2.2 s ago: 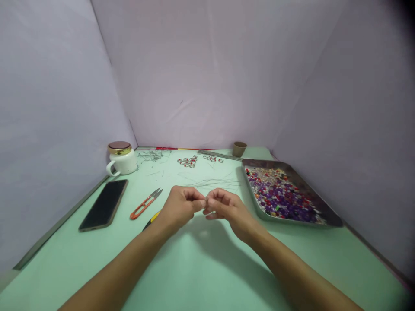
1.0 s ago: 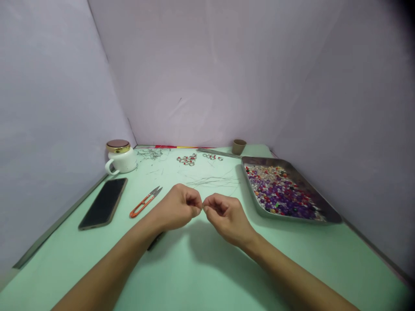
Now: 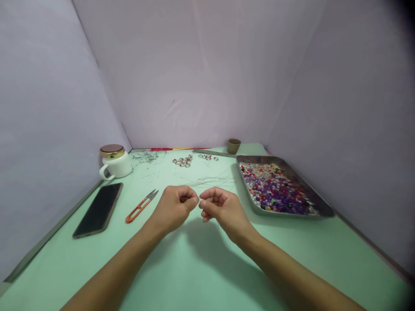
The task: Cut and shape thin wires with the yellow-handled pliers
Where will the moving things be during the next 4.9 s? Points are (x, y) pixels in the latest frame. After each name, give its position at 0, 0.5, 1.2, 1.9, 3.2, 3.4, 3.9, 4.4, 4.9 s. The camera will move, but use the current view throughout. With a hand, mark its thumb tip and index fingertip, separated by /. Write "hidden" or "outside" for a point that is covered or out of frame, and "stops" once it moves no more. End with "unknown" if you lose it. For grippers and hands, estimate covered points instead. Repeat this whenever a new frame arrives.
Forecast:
left hand: (200, 199)/(198, 207) (201, 203)/(198, 209) (196, 204)/(197, 210) (200, 200)/(199, 204) (199, 204)/(198, 210) (198, 207)/(197, 211) (198, 207)/(197, 210) (195, 203)/(194, 204) (197, 210)/(197, 214)
right hand: (197, 201)/(202, 198) (202, 206)/(198, 194) (203, 209)/(198, 192) (199, 204)/(201, 201) (203, 206)/(206, 209) (201, 206)/(205, 209) (201, 205)/(202, 211) (213, 185)/(207, 201) (199, 203)/(203, 208)

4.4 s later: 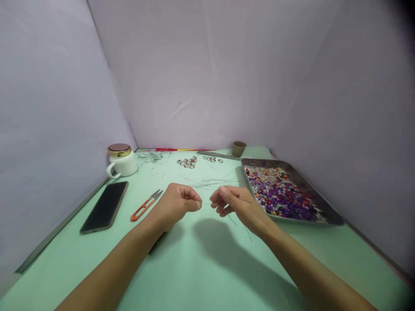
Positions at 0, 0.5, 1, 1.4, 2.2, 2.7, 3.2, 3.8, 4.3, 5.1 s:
thin wire piece: (209, 202) (205, 207) (207, 214) (213, 205) (213, 202) (204, 201) (203, 201) (201, 201) (206, 206) (183, 195)
left hand: (201, 204)/(200, 206) (203, 212)/(203, 215) (204, 215)/(199, 220) (208, 206)/(207, 213) (209, 206)/(212, 202) (203, 201)/(206, 201) (207, 202)/(205, 200) (201, 198)/(197, 202) (205, 208)/(204, 210) (182, 194)/(181, 195)
right hand: (219, 187)/(213, 203) (205, 205)/(208, 210) (206, 214)/(210, 223) (211, 199)/(215, 209) (213, 195)/(213, 204) (211, 201)/(202, 204) (211, 203)/(209, 211) (205, 211)/(207, 218) (209, 200)/(207, 207) (224, 223)/(226, 226)

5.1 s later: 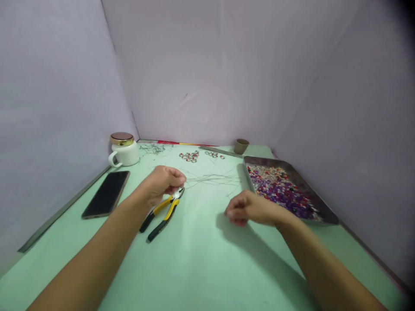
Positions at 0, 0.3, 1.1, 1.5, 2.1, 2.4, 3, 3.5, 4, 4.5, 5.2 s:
thin wire piece: (185, 187) (223, 242) (213, 213) (217, 208) (219, 208) (212, 220) (221, 213) (221, 213) (221, 213) (215, 209) (207, 205)
left hand: (187, 186)/(186, 186) (211, 220)/(213, 220) (214, 212)/(217, 216) (213, 213)/(217, 208) (212, 214)/(213, 217) (210, 225)/(203, 232) (205, 208)/(198, 218) (204, 210)/(199, 218) (204, 212)/(199, 220) (206, 205)/(196, 214) (207, 207)/(204, 215)
right hand: (227, 216)/(228, 219) (245, 190)/(245, 190) (213, 210)/(217, 219) (219, 201)/(221, 212) (223, 198)/(226, 208) (214, 210)/(216, 219) (242, 196)/(234, 193) (226, 194)/(221, 196) (222, 185)/(216, 183) (210, 191)/(210, 197) (210, 204)/(209, 207)

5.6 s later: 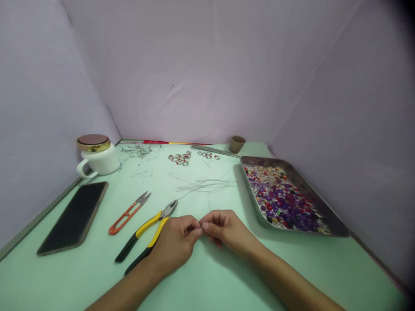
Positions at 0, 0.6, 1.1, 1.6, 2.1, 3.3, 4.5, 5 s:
thin wire piece: (201, 227) (202, 225) (202, 225) (203, 228) (201, 232) hidden (211, 239) (211, 239)
left hand: (200, 230)/(199, 238) (198, 227)/(199, 234) (199, 228)/(199, 234) (200, 232)/(200, 237) (196, 234)/(196, 246) (194, 235)/(198, 240) (195, 228)/(200, 229) unknown
right hand: (202, 225)/(202, 228) (206, 227)/(206, 228) (205, 226)/(206, 230) (206, 229)/(207, 233) (204, 234)/(204, 238) (203, 218)/(211, 234) (246, 156)/(243, 160) (226, 151)/(228, 150)

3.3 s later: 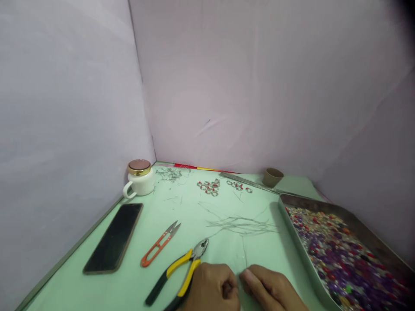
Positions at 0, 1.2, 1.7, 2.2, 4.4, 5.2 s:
left hand: (230, 291)/(236, 300) (230, 281)/(236, 284) unknown
right hand: (241, 272)/(251, 296) (292, 198)/(286, 201) (259, 182)/(261, 181) (258, 185)/(261, 183) (256, 181)/(254, 182) (244, 196)/(241, 198)

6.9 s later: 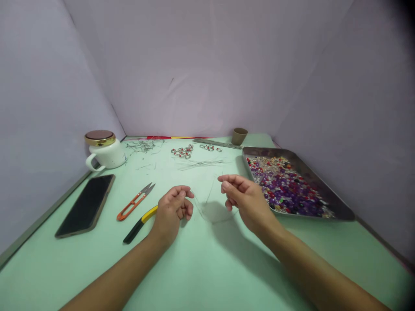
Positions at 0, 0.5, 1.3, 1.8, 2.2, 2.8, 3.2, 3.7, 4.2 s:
thin wire piece: (202, 213) (223, 214) (198, 208) (195, 208) (202, 213) (204, 207) (203, 206) (203, 210) (199, 209)
left hand: (185, 190)/(189, 191) (210, 230)/(220, 228) (192, 195)/(192, 204) (190, 194)/(190, 203) (204, 204)/(204, 213) (200, 203)/(199, 212) (196, 200)/(197, 209) (197, 201)/(199, 211) (195, 199)/(201, 206)
right hand: (220, 184)/(218, 182) (228, 184)/(226, 184) (205, 200)/(203, 205) (196, 217)/(200, 228) (198, 215)/(202, 221) (208, 201)/(211, 205) (213, 198)/(215, 202) (206, 207)/(206, 214) (197, 216)/(204, 220)

